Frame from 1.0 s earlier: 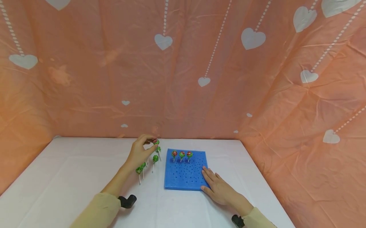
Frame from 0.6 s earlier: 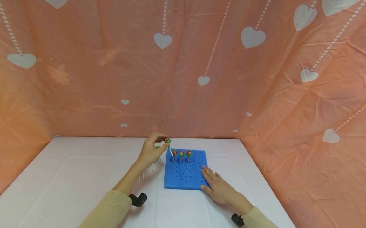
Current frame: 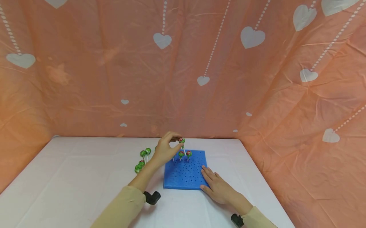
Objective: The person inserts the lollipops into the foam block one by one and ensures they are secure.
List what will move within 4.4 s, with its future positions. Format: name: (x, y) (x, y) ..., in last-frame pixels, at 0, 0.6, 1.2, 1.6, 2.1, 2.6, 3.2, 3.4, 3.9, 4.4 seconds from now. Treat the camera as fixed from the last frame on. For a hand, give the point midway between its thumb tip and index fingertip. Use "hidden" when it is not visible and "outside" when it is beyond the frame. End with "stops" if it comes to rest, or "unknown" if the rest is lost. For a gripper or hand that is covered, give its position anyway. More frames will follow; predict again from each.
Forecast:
green and red wrapped lollipop: (182, 141) (193, 143) (195, 148) (195, 150) (196, 151) (196, 152) stops
left hand: (181, 141) (192, 143) (194, 148) (195, 151) (196, 152) (196, 153) (196, 155) (197, 155) (197, 154) (192, 149)

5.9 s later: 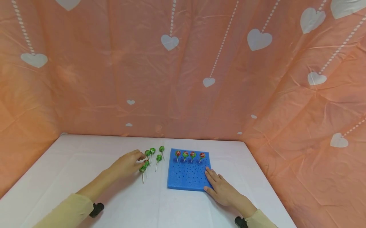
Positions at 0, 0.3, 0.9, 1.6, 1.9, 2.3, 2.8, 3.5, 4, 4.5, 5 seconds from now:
green and red wrapped lollipop: (142, 168) (142, 168) (143, 168) (144, 166) (145, 164) (150, 159) (159, 154) (174, 155) (177, 157) (178, 158) (179, 159)
left hand: (143, 162) (142, 167) (142, 168) (142, 166) (144, 164) (148, 160) (158, 154) (172, 154) (176, 157) (177, 158) (179, 160)

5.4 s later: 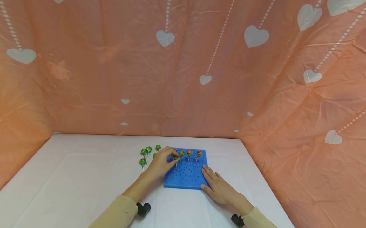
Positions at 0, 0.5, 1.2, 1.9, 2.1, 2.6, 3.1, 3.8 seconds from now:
left hand: (176, 160) (176, 160) (166, 153) (144, 151) (142, 155) (143, 161) stops

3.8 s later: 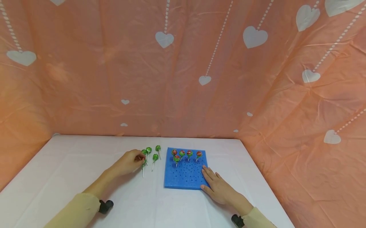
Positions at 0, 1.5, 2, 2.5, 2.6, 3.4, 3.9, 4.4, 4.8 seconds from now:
green and red wrapped lollipop: (142, 158) (159, 153) (172, 153) (179, 152) (180, 153) (180, 156) (181, 157) stops
left hand: (143, 161) (158, 154) (170, 153) (178, 153) (179, 153) (181, 157) (181, 158) stops

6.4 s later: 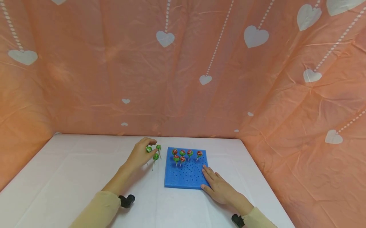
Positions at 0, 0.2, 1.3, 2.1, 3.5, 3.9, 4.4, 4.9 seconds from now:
green and red wrapped lollipop: hidden hidden (144, 152) (144, 151) (153, 144) (161, 143) (173, 145) (183, 149)
left hand: (155, 146) (149, 145) (142, 152) (142, 150) (150, 143) (159, 144) (171, 145) (181, 149)

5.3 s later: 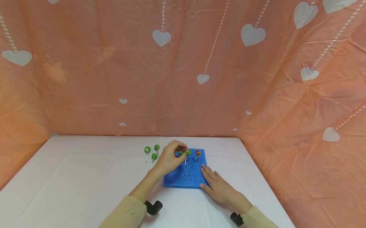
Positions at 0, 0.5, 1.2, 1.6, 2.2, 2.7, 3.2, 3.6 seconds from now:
green and red wrapped lollipop: (186, 151) (187, 154) (187, 156) (187, 158) stops
left hand: (184, 151) (186, 155) (186, 157) (186, 159) unknown

